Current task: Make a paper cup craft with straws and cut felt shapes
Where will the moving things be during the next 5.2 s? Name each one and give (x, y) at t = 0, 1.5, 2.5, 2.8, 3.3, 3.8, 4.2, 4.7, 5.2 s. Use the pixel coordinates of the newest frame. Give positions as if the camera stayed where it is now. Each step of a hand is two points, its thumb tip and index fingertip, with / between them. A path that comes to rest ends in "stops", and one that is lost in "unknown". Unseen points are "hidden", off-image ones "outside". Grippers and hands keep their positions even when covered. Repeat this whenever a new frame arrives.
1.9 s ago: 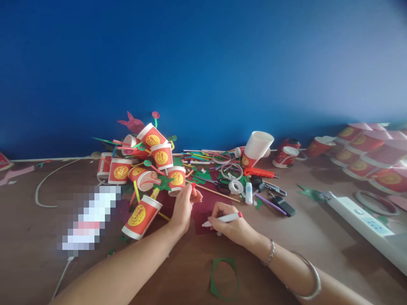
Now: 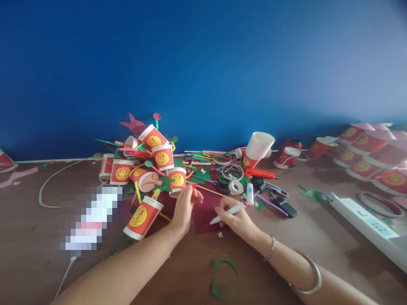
white marker with red end: (228, 213) (225, 216) (237, 208) stops
right hand: (214, 209)/(223, 215) (210, 213)/(220, 218) (226, 206)/(234, 211) (227, 207)/(235, 212) (226, 207)/(234, 212) (223, 207)/(231, 213) (225, 210)/(232, 214) (226, 208)/(235, 212) (227, 207)/(235, 211)

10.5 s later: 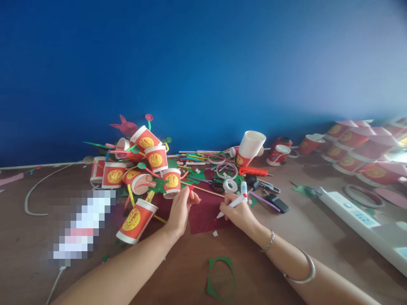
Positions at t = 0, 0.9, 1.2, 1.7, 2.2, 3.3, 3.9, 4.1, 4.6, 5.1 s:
right hand: (222, 206)/(228, 210) (220, 206)/(227, 210) (219, 207)/(227, 212) (220, 203)/(226, 208) (211, 204)/(219, 208) (223, 207)/(230, 210) (222, 205)/(229, 210) (220, 206)/(228, 211) (224, 208)/(231, 210) (224, 207)/(231, 210)

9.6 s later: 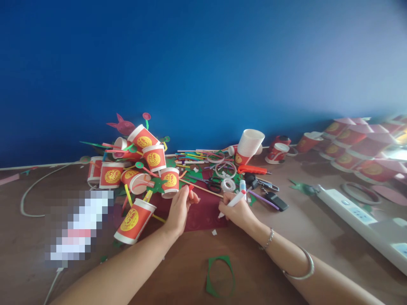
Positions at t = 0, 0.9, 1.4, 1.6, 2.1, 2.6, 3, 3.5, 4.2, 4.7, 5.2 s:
white marker with red end: (233, 202) (234, 202) (233, 203) (234, 202) (234, 202) (230, 203) (227, 206) (227, 206) (225, 205) stops
right hand: (220, 206)/(228, 209) (224, 205)/(230, 207) (220, 205)/(227, 208) (223, 204)/(230, 207) (222, 200)/(231, 206) (215, 199)/(223, 205) (215, 203)/(220, 208) (215, 205)/(221, 211) (212, 204)/(219, 208) (212, 202)/(217, 205) (212, 202)/(217, 205)

